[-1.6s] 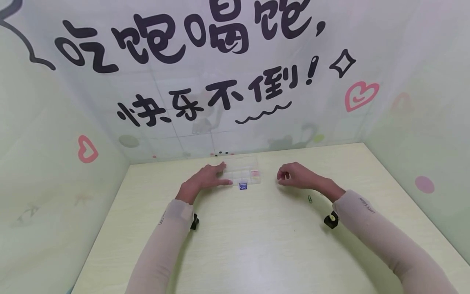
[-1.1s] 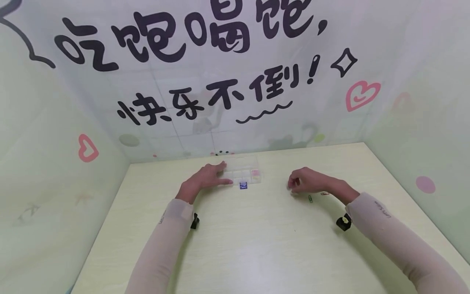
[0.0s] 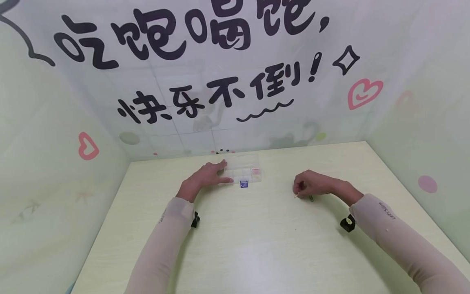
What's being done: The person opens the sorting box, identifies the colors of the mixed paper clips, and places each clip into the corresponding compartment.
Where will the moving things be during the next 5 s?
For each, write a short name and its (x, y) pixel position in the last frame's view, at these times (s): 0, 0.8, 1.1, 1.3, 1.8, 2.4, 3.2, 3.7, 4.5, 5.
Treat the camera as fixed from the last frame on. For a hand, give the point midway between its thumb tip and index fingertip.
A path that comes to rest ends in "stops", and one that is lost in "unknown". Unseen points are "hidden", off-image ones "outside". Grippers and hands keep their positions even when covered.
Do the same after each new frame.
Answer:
yellow paper clip: (297, 195) (290, 191) (285, 187) (281, 182) (271, 176) (259, 173) (256, 176) stops
right hand: (291, 195) (286, 190) (281, 186) (277, 182) (266, 176) (255, 171) (255, 169) (270, 169) (293, 173) (304, 177)

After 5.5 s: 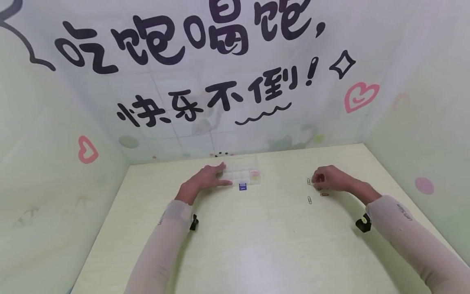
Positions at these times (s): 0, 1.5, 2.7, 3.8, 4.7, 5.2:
yellow paper clip: (314, 184) (312, 182) (282, 175) (256, 174) hidden hidden
right hand: (307, 184) (306, 183) (276, 175) (251, 175) (261, 175) (275, 179)

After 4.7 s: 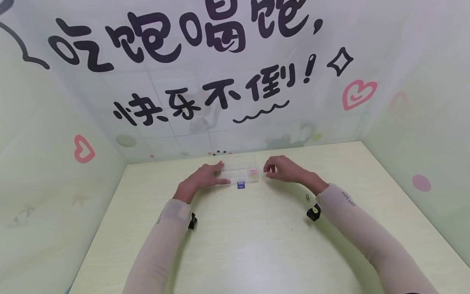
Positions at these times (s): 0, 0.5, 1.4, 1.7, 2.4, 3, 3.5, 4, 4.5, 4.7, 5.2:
green paper clip: (308, 198) (308, 198) (308, 198) (308, 198) (305, 198) (302, 198) (295, 192) (279, 183) (263, 176) (257, 173) (247, 168)
right hand: (259, 174) (273, 177) (294, 188) (299, 192) (300, 197) (299, 198) (292, 191) (277, 184) (262, 177) (256, 173) (245, 169)

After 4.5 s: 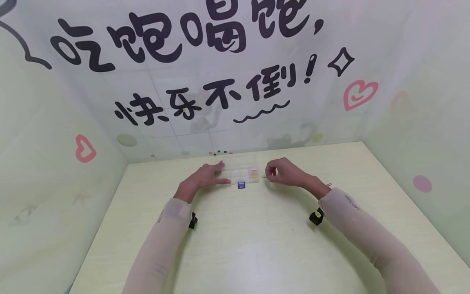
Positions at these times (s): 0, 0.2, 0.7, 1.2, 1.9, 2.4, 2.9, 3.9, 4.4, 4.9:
green paper clip: (264, 176) (257, 173) (247, 168) (244, 168) (244, 172) stops
right hand: (262, 177) (256, 173) (245, 169) (242, 168) (247, 167) (260, 166) (275, 169) (298, 176) (300, 179) (298, 182)

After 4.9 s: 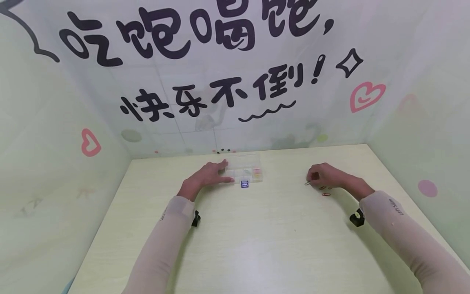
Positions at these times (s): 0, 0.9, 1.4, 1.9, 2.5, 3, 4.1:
green paper clip: (308, 183) (300, 179) (288, 175) (270, 171) (253, 167) (247, 166) (248, 171)
right hand: (302, 183) (297, 179) (285, 176) (268, 171) (251, 167) (246, 167) (258, 169)

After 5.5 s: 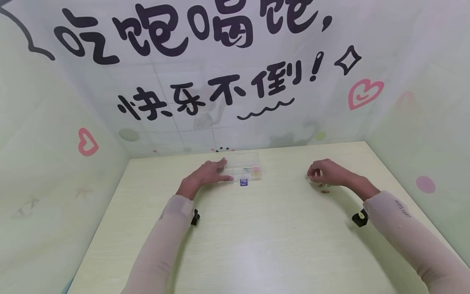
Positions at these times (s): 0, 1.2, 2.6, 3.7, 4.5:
red paper clip: (322, 185) (320, 185) (295, 175) (252, 168) (248, 173)
right hand: (303, 178) (315, 185) (291, 176) (249, 169) (243, 171)

